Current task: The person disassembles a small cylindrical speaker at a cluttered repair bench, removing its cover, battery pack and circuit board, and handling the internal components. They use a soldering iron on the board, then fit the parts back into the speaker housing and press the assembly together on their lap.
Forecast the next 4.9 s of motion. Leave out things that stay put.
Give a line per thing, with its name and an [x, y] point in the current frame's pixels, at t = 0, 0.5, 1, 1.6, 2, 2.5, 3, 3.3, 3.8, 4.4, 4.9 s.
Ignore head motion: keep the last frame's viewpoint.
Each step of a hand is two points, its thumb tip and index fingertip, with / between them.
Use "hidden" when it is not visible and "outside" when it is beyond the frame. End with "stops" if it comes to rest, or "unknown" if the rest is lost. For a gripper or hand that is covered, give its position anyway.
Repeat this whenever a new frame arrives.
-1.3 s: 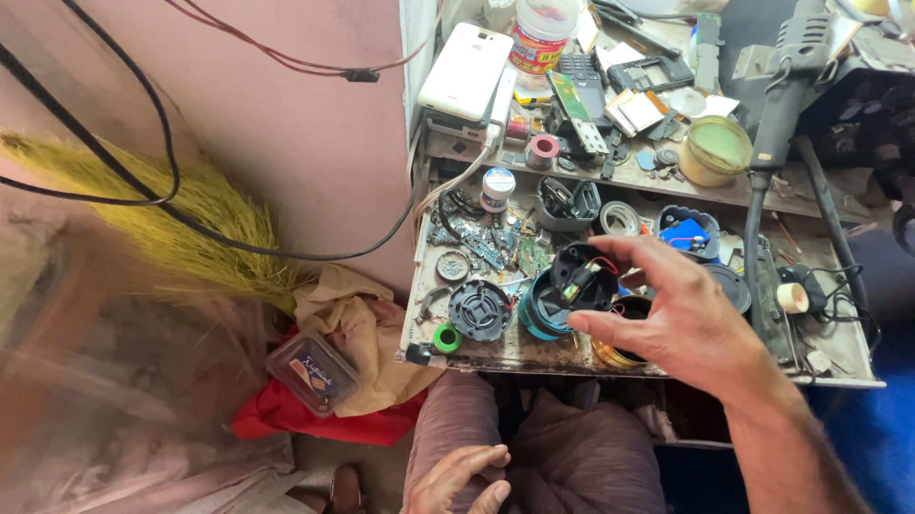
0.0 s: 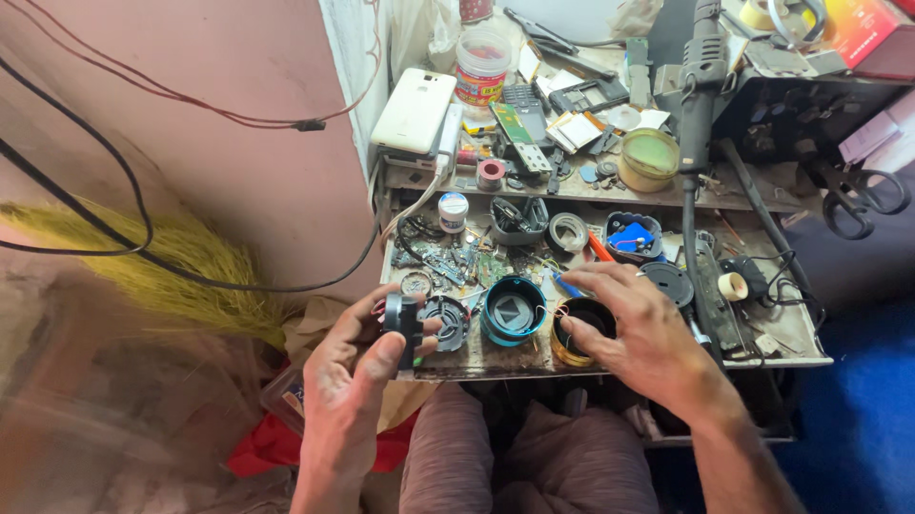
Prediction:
black round speaker base with circuit board: [402, 328] [402, 355] [431, 361] [456, 370] [459, 374] [469, 329] [479, 322] [491, 322] [500, 326] [499, 326] [486, 320]
left hand: [398, 336]/[397, 286] [397, 365]/[397, 314] [418, 365]/[429, 318] [448, 378]/[451, 331] [443, 373]/[459, 331] [426, 308]/[488, 305] [439, 297]/[499, 301] [451, 299]/[512, 306] [463, 302]/[518, 304] [466, 303]/[524, 313] [444, 296]/[504, 286]
right hand: [561, 333]/[569, 273] [582, 353]/[592, 274] [558, 309]/[555, 286] [621, 308]/[624, 292] [572, 329]/[570, 298] [544, 319]/[548, 299] [542, 328]/[550, 320] [538, 330]/[545, 319] [540, 335]/[543, 318] [539, 339]/[563, 319] [554, 335]/[562, 325]

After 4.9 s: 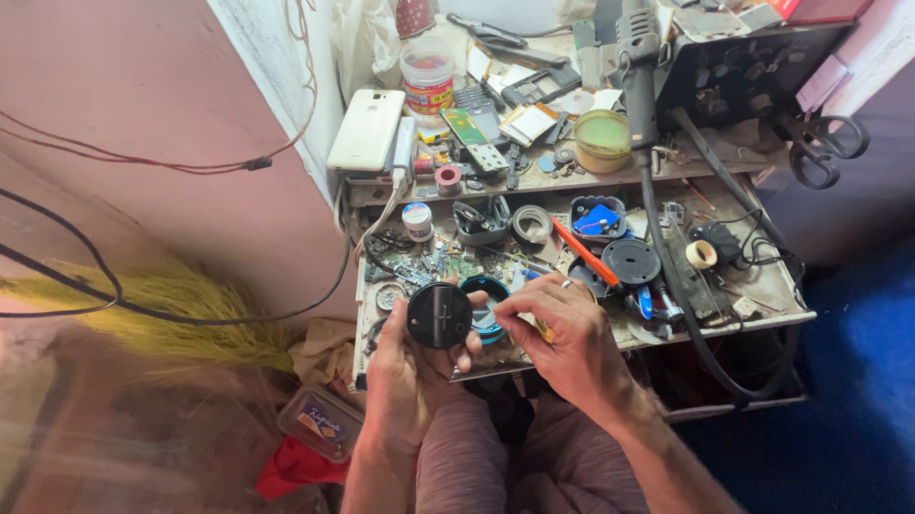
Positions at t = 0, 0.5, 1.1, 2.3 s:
black round speaker base with circuit board: [439, 316] [452, 317] [470, 319] [484, 299]
left hand: [394, 298]/[454, 281] [415, 305]/[453, 282] [446, 311]/[455, 281] [509, 324]/[462, 291]

